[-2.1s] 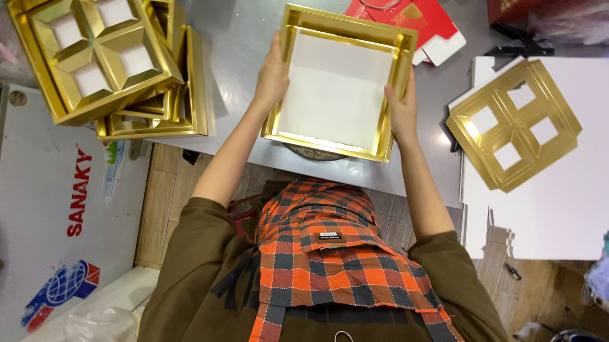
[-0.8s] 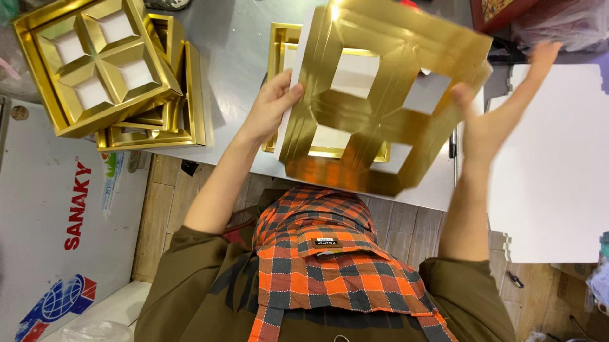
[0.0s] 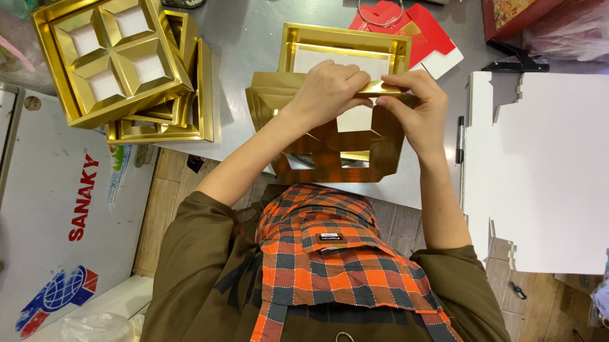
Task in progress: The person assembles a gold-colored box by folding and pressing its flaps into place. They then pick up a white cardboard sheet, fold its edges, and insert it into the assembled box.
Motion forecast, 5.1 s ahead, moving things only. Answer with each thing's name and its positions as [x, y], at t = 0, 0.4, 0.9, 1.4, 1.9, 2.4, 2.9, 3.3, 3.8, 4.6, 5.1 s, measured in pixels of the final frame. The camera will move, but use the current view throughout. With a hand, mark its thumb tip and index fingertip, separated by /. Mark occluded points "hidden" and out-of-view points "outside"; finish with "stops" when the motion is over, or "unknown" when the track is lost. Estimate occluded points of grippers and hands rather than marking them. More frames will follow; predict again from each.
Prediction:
gold cardboard divider insert with four windows: [328, 128] [338, 133] [345, 142] [351, 143] [318, 104] [328, 138] [342, 135] [355, 135] [351, 136] [328, 138] [340, 142]
left hand: [371, 106]/[364, 82] [362, 96]/[352, 78] [345, 106]/[335, 88] [326, 83]/[313, 72] [355, 31]/outside [382, 89]/[367, 78] [368, 85]/[358, 75] [356, 82]/[330, 77] [358, 75]/[341, 66] [371, 80]/[358, 66] [362, 92]/[343, 86]
right hand: [379, 99]/[385, 78] [406, 87]/[409, 85] [385, 95]/[393, 90] [381, 89]/[388, 88] [379, 65]/[380, 42] [390, 82]/[392, 59] [413, 79]/[416, 77] [430, 68]/[436, 64] [394, 88]/[402, 93] [390, 81]/[408, 48] [416, 74]/[418, 78]

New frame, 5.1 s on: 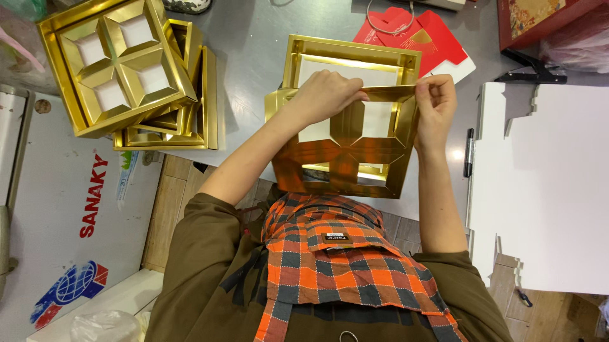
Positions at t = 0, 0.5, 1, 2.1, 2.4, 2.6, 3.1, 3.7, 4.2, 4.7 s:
gold cardboard divider insert with four windows: [344, 148] [352, 140] [340, 104] [338, 152] [341, 154] [346, 158] [353, 157] [349, 158] [349, 158] [350, 134]
left hand: [367, 99]/[348, 93] [346, 93]/[333, 77] [307, 31]/[295, 12] [361, 105]/[359, 82] [355, 114]/[352, 93] [337, 108]/[324, 102] [320, 102]/[308, 98] [323, 106]/[322, 95] [335, 101]/[340, 83] [334, 72]/[314, 18]
right hand: [421, 83]/[423, 86] [440, 89]/[439, 93] [441, 100]/[436, 103] [404, 94]/[404, 95] [405, 95]/[406, 98] [413, 95]/[412, 99] [421, 95]/[417, 99] [379, 120]/[390, 94] [385, 104]/[389, 103] [405, 86]/[406, 73]

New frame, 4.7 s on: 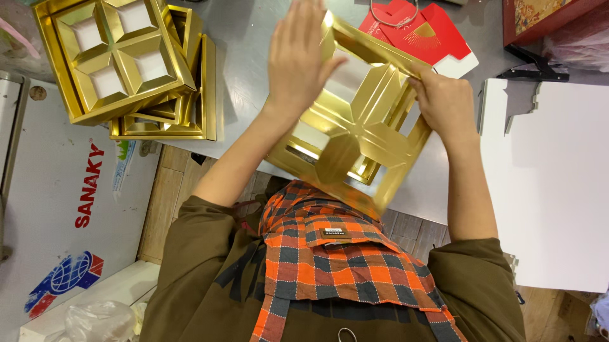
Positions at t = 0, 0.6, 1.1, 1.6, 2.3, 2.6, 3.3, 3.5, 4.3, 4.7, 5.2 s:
gold cardboard divider insert with four windows: [354, 128] [309, 146] [319, 150] [312, 79] [298, 88] [312, 107] [323, 105] [324, 107] [290, 70] [304, 61] [303, 86]
left hand: [340, 63]/[323, 6] [357, 80]/[354, 74] [343, 86]/[338, 84] [358, 70]/[334, 20] [339, 85]/[339, 87] [354, 109]/[351, 110] [366, 116]/[358, 102] [374, 98]/[372, 59] [365, 57]/[379, 29] [346, 54]/[341, 7] [346, 80]/[343, 82]
right hand: [412, 80]/[413, 67] [365, 91]/[372, 70] [362, 101]/[369, 79] [394, 70]/[396, 70] [373, 84]/[386, 62] [371, 73]/[380, 68] [386, 67]/[387, 63] [386, 69]/[387, 62] [365, 74]/[382, 82] [378, 79]/[385, 91] [373, 98]/[398, 62]

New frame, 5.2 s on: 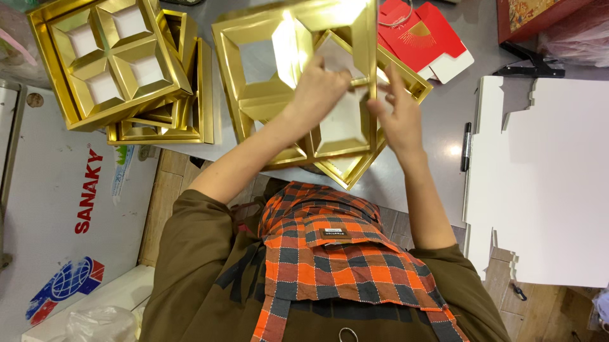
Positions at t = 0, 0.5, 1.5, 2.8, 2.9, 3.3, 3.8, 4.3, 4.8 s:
gold cardboard divider insert with four windows: [299, 87] [318, 126] [321, 147] [305, 90] [306, 92] [346, 83] [331, 89] [341, 111] [354, 93]
left hand: [342, 81]/[339, 83] [358, 127]/[358, 121] [355, 83]/[340, 82] [351, 89]/[360, 55] [355, 104]/[373, 80] [366, 108]/[381, 68] [355, 94]/[350, 100] [385, 130]/[375, 95] [376, 71]/[343, 41]
right hand: [369, 98]/[392, 63] [384, 90]/[390, 71] [372, 110]/[379, 92] [380, 108]/[450, 55] [384, 120]/[440, 52] [389, 112]/[389, 90] [390, 86]/[430, 53] [413, 77]/[426, 48] [422, 79]/[438, 59]

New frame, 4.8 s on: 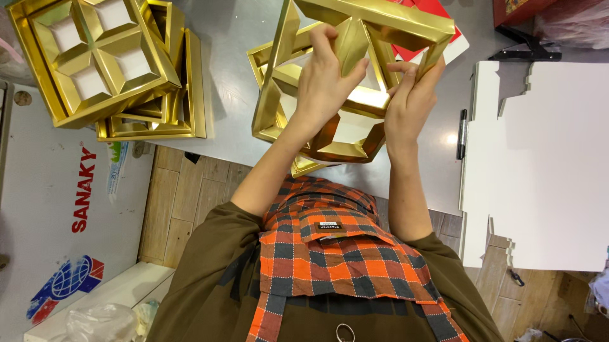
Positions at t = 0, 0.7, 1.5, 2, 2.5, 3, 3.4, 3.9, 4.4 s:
square gold box tray with white bottom: [331, 91] [331, 91] [331, 91] [331, 91] [332, 93] [336, 89] [341, 85] [342, 84] [337, 88]
gold cardboard divider insert with four windows: [344, 84] [315, 78] [332, 97] [325, 98] [332, 96] [335, 90] [341, 83] [339, 85] [337, 92]
left hand: [366, 60]/[331, 30] [343, 44]/[324, 40] [338, 36]/[305, 48] [330, 27]/[320, 21] [337, 50]/[321, 27] [260, 108]/[280, 64] [280, 122]/[278, 86] [285, 130]/[282, 108] [333, 153]/[342, 102]
right hand: [413, 66]/[430, 45] [384, 77]/[394, 56] [401, 68]/[407, 45] [378, 101]/[425, 46] [376, 155]/[390, 113] [389, 134]/[402, 97] [380, 155]/[400, 103] [371, 161]/[381, 123] [382, 112]/[391, 89]

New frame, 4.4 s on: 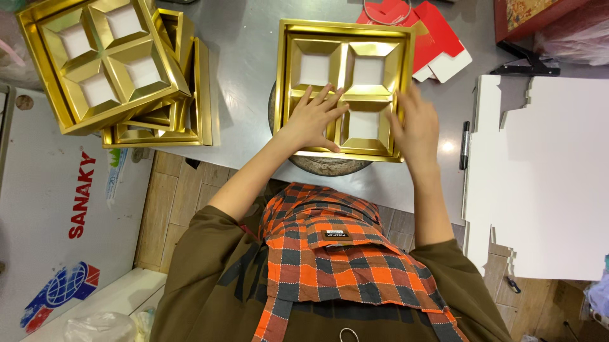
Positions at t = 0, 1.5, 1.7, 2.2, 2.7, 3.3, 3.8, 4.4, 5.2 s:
left hand: [337, 155]/[347, 105] [290, 71]/[278, 22] [283, 68]/[280, 23] [315, 26]/[321, 21] [327, 46]/[330, 17] [312, 162]/[312, 150] [279, 107]/[284, 63] [310, 97]/[312, 96] [297, 132]/[275, 111]
right hand: [388, 116]/[397, 93] [397, 75]/[417, 30] [400, 77]/[417, 33] [378, 51]/[382, 18] [383, 65]/[388, 28] [354, 170]/[354, 160] [387, 128]/[407, 84] [365, 100]/[363, 94] [400, 120]/[406, 116]

